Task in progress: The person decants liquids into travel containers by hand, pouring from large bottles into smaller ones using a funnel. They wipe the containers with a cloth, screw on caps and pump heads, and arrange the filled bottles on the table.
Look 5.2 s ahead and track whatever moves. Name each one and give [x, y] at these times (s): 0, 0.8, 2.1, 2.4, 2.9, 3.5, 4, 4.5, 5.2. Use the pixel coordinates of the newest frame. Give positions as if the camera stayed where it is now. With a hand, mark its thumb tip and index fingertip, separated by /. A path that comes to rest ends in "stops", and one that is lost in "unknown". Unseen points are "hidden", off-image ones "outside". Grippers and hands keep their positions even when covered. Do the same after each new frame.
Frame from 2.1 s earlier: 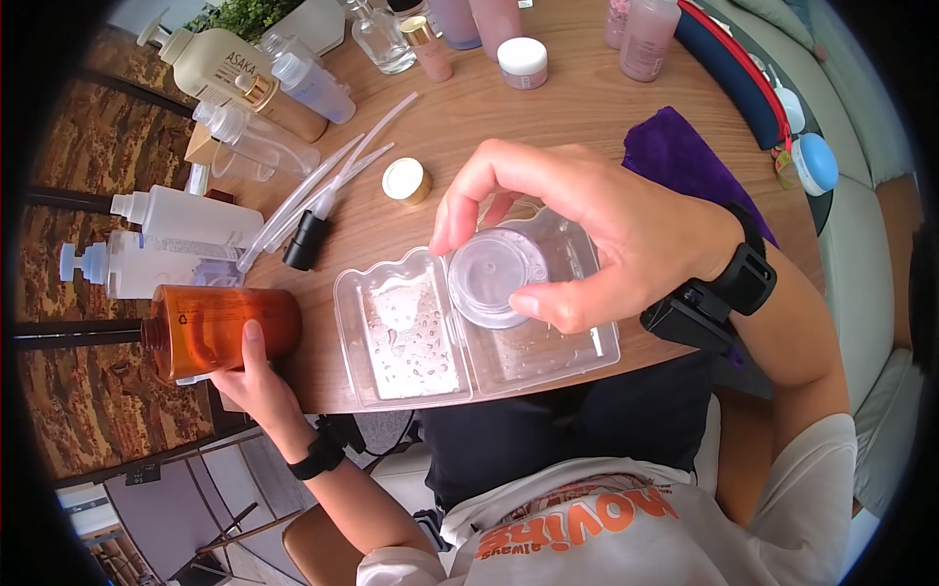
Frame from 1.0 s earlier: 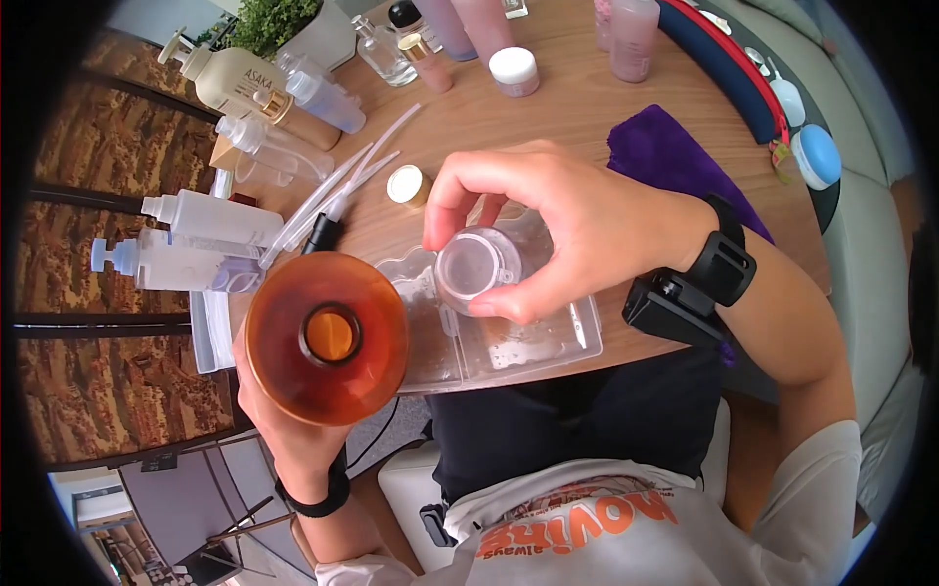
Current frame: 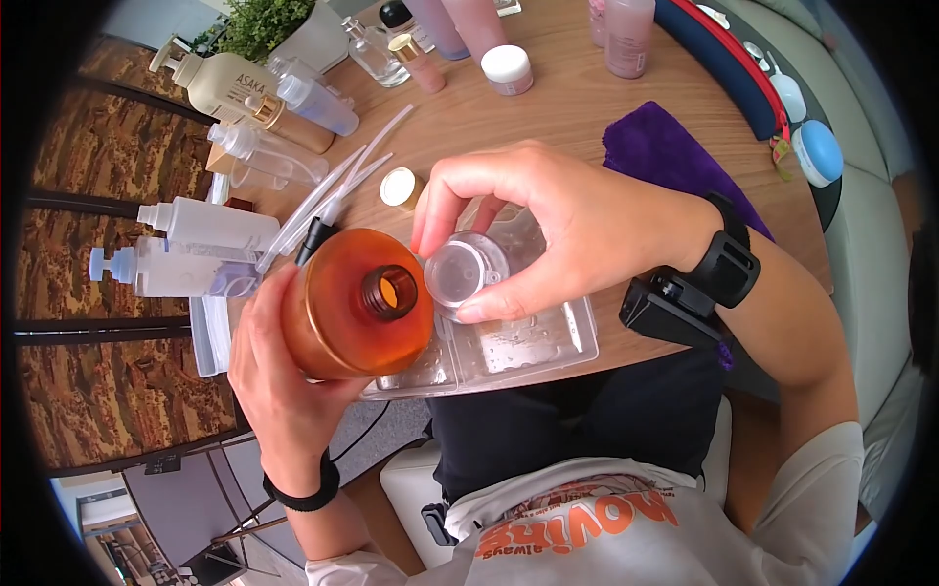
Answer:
left hand: [377, 344]/[290, 271] [364, 337]/[279, 253] [333, 325]/[262, 242] [336, 327]/[267, 240] [333, 329]/[264, 242] [337, 332]/[263, 244] [331, 335]/[266, 245] [332, 335]/[266, 245] [330, 335]/[257, 244]

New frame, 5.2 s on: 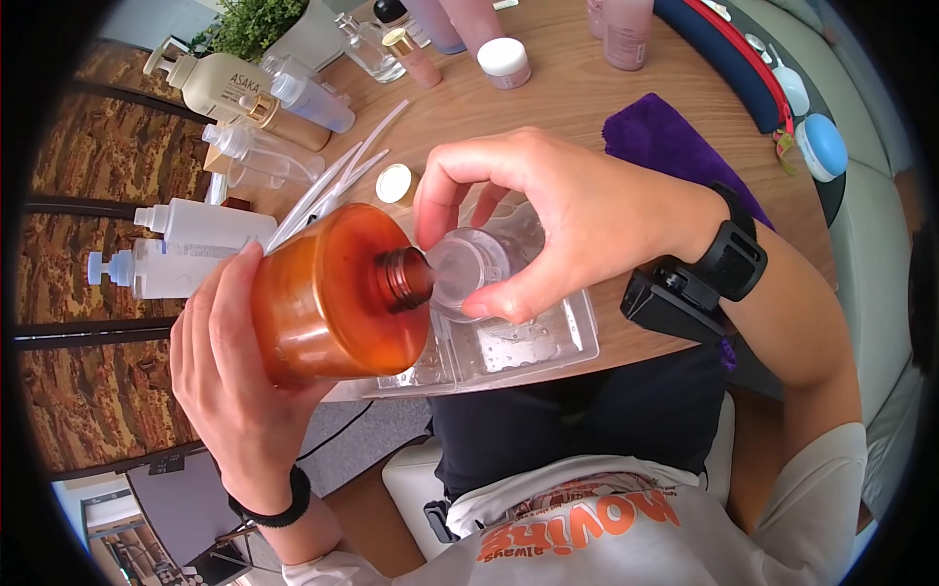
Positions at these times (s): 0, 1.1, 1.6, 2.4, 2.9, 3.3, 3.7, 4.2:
large amber plastic bottle: [340, 294] hidden [325, 295] [325, 294] [320, 296] stops

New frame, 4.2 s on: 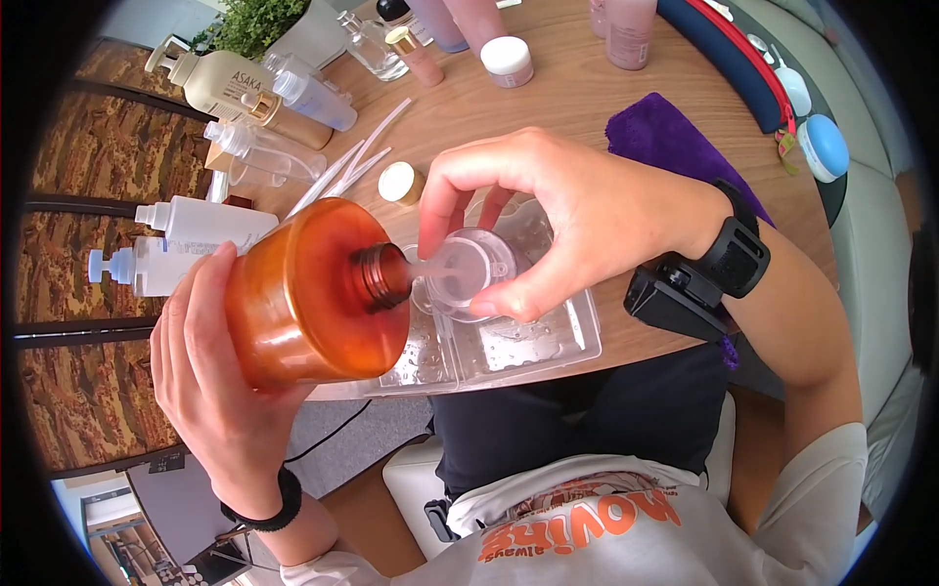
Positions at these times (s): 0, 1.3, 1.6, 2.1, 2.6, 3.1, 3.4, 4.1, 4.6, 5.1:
large amber plastic bottle: [317, 293] [317, 290] [319, 291] [328, 295] [330, 295] [339, 291] [337, 291] [337, 290] [324, 289] [315, 285]
left hand: [306, 329]/[220, 245] [296, 331]/[222, 241] [298, 331]/[225, 244] [313, 326]/[237, 240] [319, 331]/[236, 242] [311, 326]/[248, 240] [311, 326]/[248, 241] [314, 328]/[247, 238] [296, 333]/[228, 240] [287, 330]/[217, 237]

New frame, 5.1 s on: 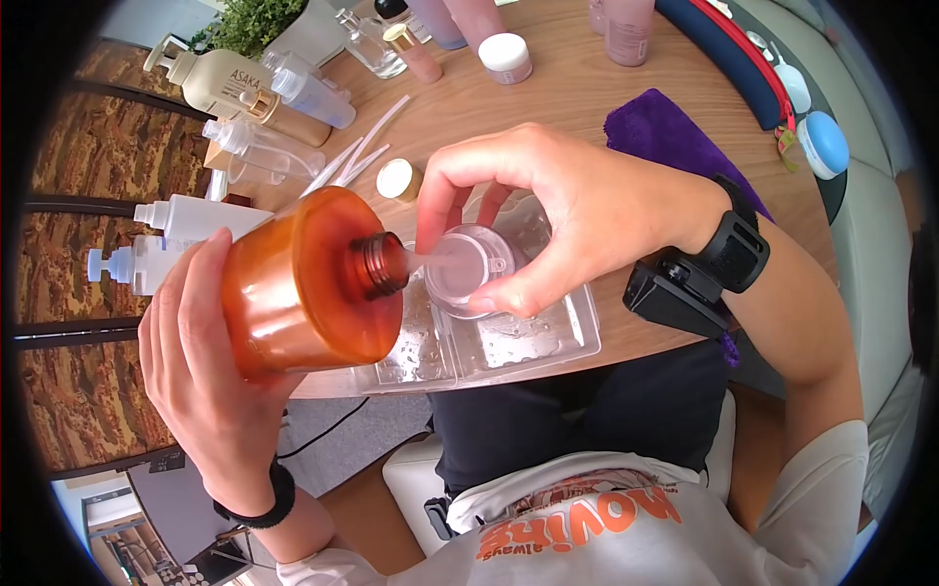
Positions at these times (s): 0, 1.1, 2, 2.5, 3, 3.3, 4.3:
large amber plastic bottle: [312, 281] [337, 282] [327, 286] [338, 284] [329, 284] [319, 283] [327, 289]
left hand: [285, 328]/[215, 234] [281, 322]/[248, 227] [307, 326]/[236, 235] [307, 319]/[245, 231] [300, 326]/[234, 229] [290, 329]/[222, 229] [298, 324]/[236, 234]

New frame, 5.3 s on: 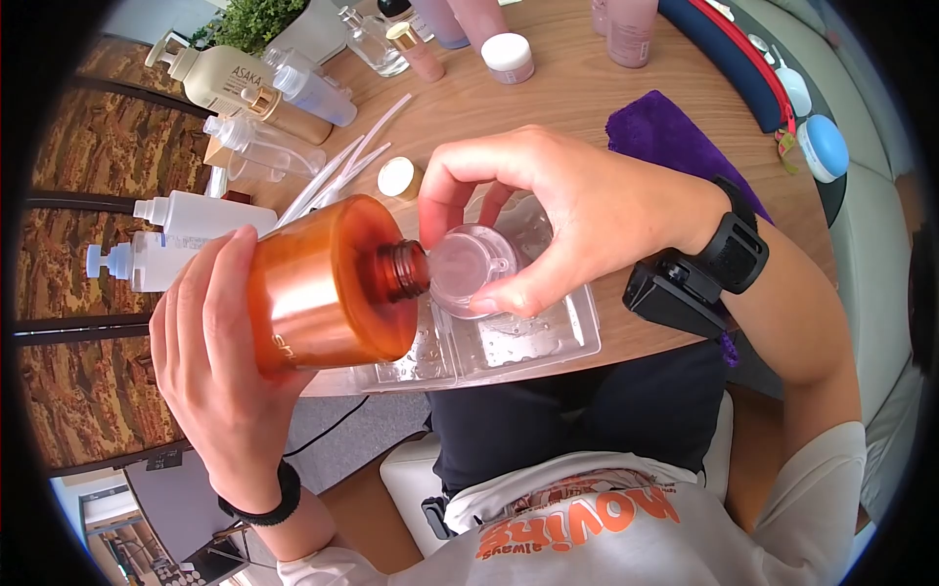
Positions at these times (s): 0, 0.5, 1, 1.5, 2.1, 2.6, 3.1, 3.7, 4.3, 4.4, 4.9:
large amber plastic bottle: [333, 284] [326, 282] [326, 284] [330, 284] [325, 285] [316, 288] [339, 282] [339, 282] [239, 332] [239, 343] [251, 340]
left hand: [276, 327]/[243, 227] [267, 323]/[236, 225] [254, 323]/[234, 227] [283, 326]/[237, 226] [271, 321]/[235, 229] [278, 316]/[221, 228] [273, 317]/[246, 222] [317, 321]/[246, 227] [306, 357]/[233, 325] [295, 354]/[226, 332] [290, 337]/[242, 327]

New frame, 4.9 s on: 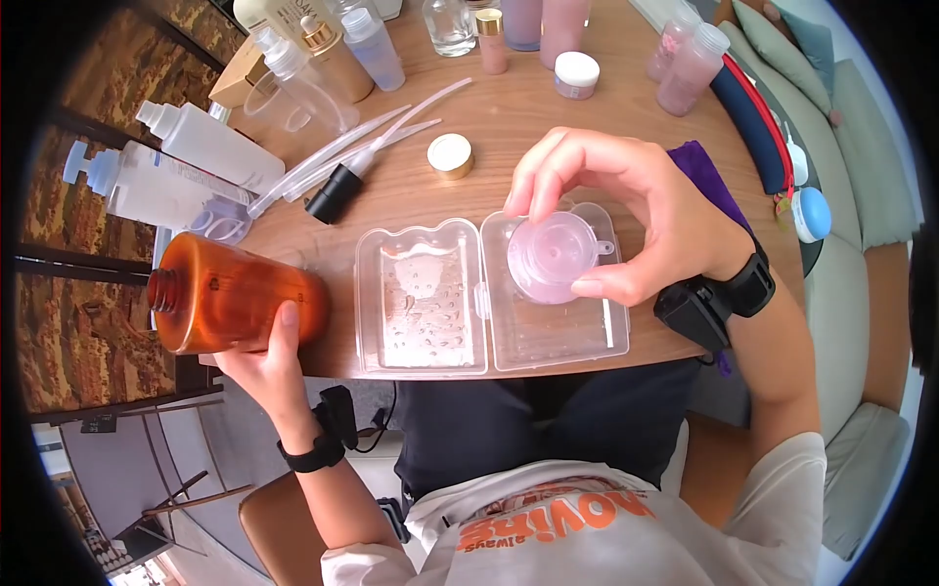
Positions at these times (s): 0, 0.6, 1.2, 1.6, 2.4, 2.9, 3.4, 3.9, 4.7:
large amber plastic bottle: [238, 297] [239, 301] [239, 299] [241, 299] [239, 304] [238, 304] [237, 305] [239, 305] [240, 269]
small clear plastic funnel: [562, 248] [580, 215] [584, 199] [593, 200] [596, 187] [586, 154] [602, 217] [595, 149] [606, 264]
left hand: [286, 302]/[228, 280] [287, 299]/[236, 278] [285, 297]/[236, 278] [276, 296]/[239, 275] [269, 299]/[237, 278] [268, 299]/[238, 279] [268, 299]/[236, 279] [268, 296]/[230, 275] [299, 274]/[216, 260]
right hand: [574, 284]/[539, 220] [589, 260]/[545, 179] [587, 241]/[552, 158] [592, 244]/[557, 161] [590, 234]/[554, 161] [591, 168]/[560, 133] [617, 256]/[563, 171] [601, 171]/[568, 140] [612, 301]/[543, 207]

